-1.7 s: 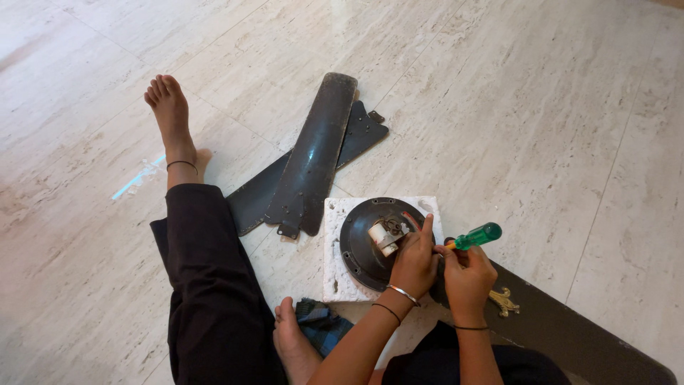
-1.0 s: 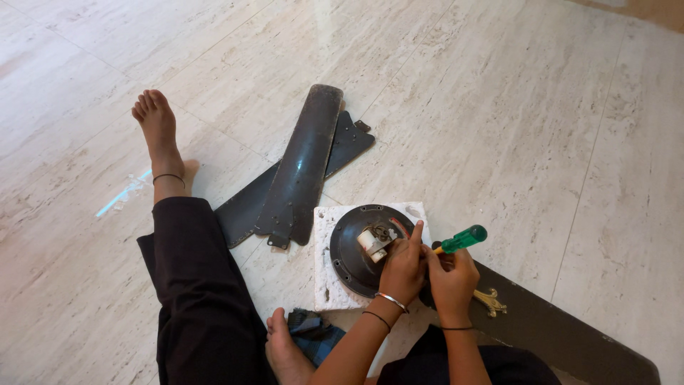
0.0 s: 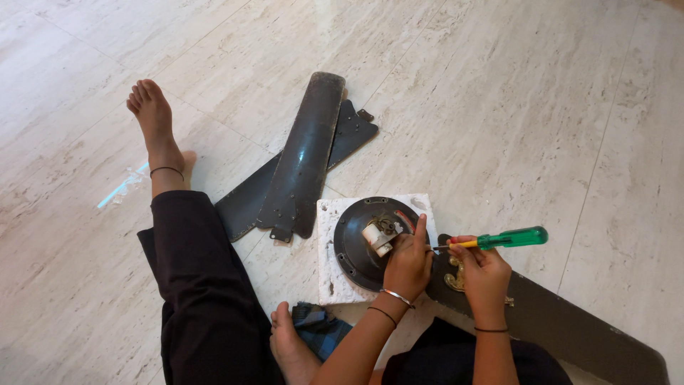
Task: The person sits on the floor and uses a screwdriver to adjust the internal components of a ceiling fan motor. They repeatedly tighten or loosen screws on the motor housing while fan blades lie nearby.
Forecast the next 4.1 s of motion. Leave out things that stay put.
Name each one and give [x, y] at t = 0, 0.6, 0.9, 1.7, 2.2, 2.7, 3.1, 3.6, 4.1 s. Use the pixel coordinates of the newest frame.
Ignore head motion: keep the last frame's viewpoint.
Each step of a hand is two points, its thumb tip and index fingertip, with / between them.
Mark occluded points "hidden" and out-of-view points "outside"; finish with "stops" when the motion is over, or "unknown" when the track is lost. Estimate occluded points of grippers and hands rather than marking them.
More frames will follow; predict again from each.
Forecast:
green-handled screwdriver with yellow shaft: [487, 242] [478, 239] [477, 240] [464, 242] [463, 241] [461, 245] [460, 244] [466, 244] [470, 246]
left hand: [430, 252]/[422, 213] [428, 252]/[422, 216] [429, 249]/[423, 219] [429, 248]/[425, 220] [428, 250]/[423, 217] [429, 251]/[422, 216] [431, 253]/[427, 221] [417, 258]/[423, 221] [423, 253]/[428, 222]
right hand: [456, 245]/[457, 238] [449, 245]/[450, 238] [448, 245]/[447, 238] [440, 245]/[442, 241] [433, 245]/[441, 242] [450, 250]/[485, 218] [473, 245]/[479, 219] [486, 243]/[494, 217] [489, 244]/[504, 216]

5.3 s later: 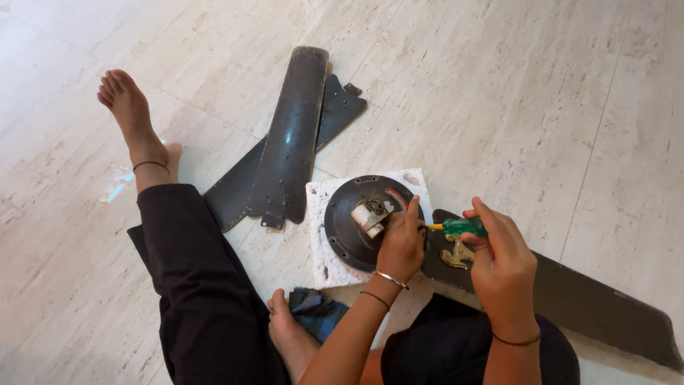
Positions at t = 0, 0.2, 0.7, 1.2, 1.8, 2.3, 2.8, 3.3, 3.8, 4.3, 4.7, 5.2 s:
green-handled screwdriver with yellow shaft: [453, 227] [471, 229] [465, 223] [461, 222] [463, 223] [444, 224] [453, 222] [445, 221] [450, 222] [448, 220] [460, 219] [469, 212]
left hand: [422, 228]/[415, 193] [421, 228]/[416, 194] [422, 228]/[416, 195] [420, 228]/[414, 193] [421, 229]/[411, 191] [421, 230]/[413, 193] [423, 231]/[416, 197] [420, 231]/[418, 199] [416, 233]/[417, 198] [418, 237]/[425, 225] [465, 238]/[466, 214] [462, 226]/[471, 198]
right hand: [475, 225]/[475, 196] [492, 225]/[500, 204] [488, 221]/[500, 204] [481, 220]/[494, 201] [485, 220]/[498, 203] [449, 228]/[467, 208] [465, 219]/[484, 202] [457, 224]/[468, 193] [457, 224]/[474, 200] [458, 224]/[473, 199] [464, 225]/[470, 199] [469, 225]/[469, 194]

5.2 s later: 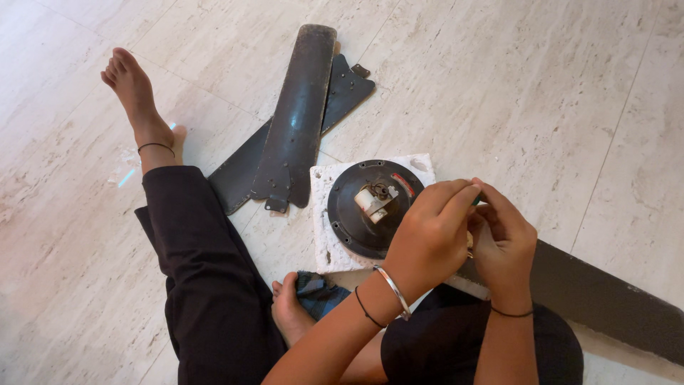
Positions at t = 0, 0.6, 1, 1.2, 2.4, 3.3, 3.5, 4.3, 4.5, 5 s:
green-handled screwdriver with yellow shaft: [476, 200] [473, 205] [472, 207] [473, 209] [455, 211] [454, 210] [454, 209] [457, 209] [458, 210] [452, 212]
left hand: [467, 215]/[477, 185] [482, 215]/[480, 185] [478, 218]/[477, 185] [481, 221]/[479, 182] [428, 217]/[432, 180] [432, 219]/[432, 186] stops
right hand: [477, 214]/[477, 182] [478, 207]/[483, 190] [468, 214]/[480, 182] [469, 214]/[478, 180] [469, 213]/[473, 192] [463, 211]/[467, 192] [461, 212]/[466, 194] [447, 212]/[470, 189] [450, 212]/[466, 192] [449, 219]/[461, 188]

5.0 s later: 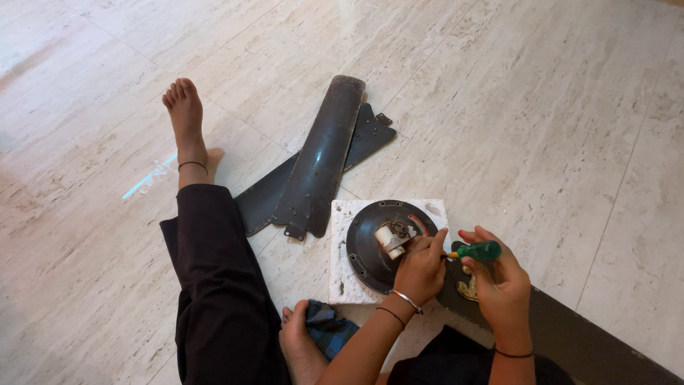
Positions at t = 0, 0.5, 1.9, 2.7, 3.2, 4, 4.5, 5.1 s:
green-handled screwdriver with yellow shaft: [467, 252] [474, 251] [478, 251] [477, 255] [511, 256] [412, 286] [386, 353] [388, 340]
left hand: [442, 260]/[446, 230] [443, 261]/[447, 231] [440, 258]/[441, 228] [440, 260]/[442, 229] [435, 261]/[444, 229] [411, 322]/[416, 308] [379, 371]/[389, 363] [382, 356]/[391, 347]
right hand: [463, 259]/[476, 231] [465, 255]/[489, 232] [473, 252]/[486, 245] [471, 257]/[484, 247] [507, 254]/[529, 246] [415, 279]/[414, 268] [438, 271]/[440, 257] [448, 260]/[443, 250]

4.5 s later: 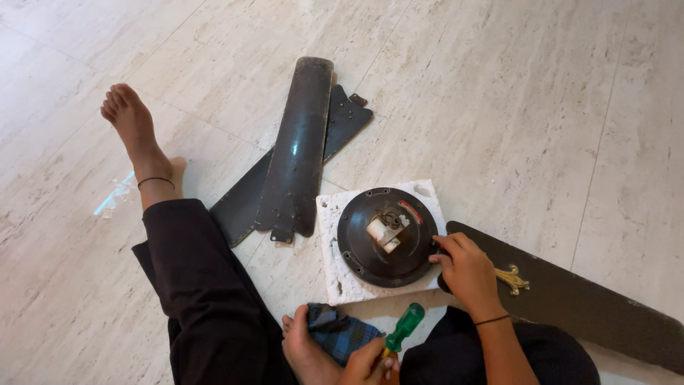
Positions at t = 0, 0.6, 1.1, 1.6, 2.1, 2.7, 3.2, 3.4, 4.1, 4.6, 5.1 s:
green-handled screwdriver with yellow shaft: [393, 341] [394, 330] [393, 324] [396, 319] [396, 316] [398, 314] [398, 314] [398, 314] [399, 314] [398, 309] [416, 275]
left hand: [389, 360]/[397, 351] [390, 346]/[398, 336] [391, 339]/[398, 332] [394, 337]/[399, 327] [394, 333]/[399, 326] [395, 332]/[400, 324] [395, 331]/[401, 323] [395, 331]/[400, 323] [396, 328]/[401, 321] [398, 324]/[400, 317] [416, 295]/[421, 287]
right hand: [436, 256]/[437, 241] [445, 243]/[438, 233] [441, 241]/[437, 236] [444, 246]/[439, 237] [441, 243]/[443, 239] [439, 244]/[444, 235] [442, 242]/[445, 240] [441, 242]/[445, 241] [439, 245]/[439, 241] [439, 244]/[440, 241] [438, 236]/[438, 235]

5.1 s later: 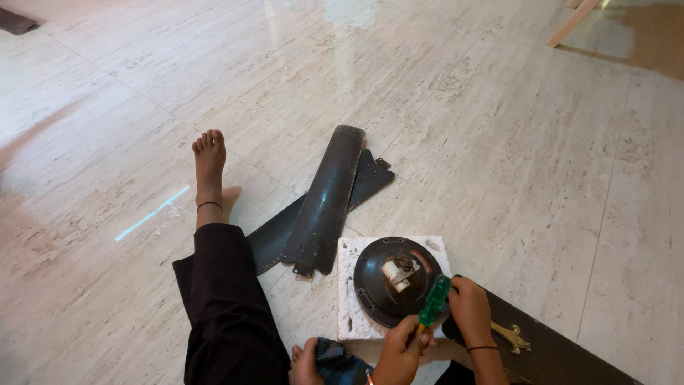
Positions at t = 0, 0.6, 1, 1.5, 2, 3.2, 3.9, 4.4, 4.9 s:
green-handled screwdriver with yellow shaft: [427, 315] [422, 317] [423, 319] [427, 309] [559, 296] [533, 292] [527, 293] stops
left hand: [426, 335]/[431, 328] [423, 337]/[428, 330] [421, 339]/[427, 332] [424, 327]/[429, 316] [449, 297]/[464, 282] [446, 302]/[449, 293] [444, 293]/[456, 282] [448, 290]/[455, 277] [448, 287]/[446, 286]
right hand: [449, 284]/[449, 284] [445, 284]/[443, 281] [446, 284]/[446, 273] [444, 319]/[438, 300] [570, 300]/[561, 292] [539, 294]/[538, 287] [533, 294]/[533, 285] stops

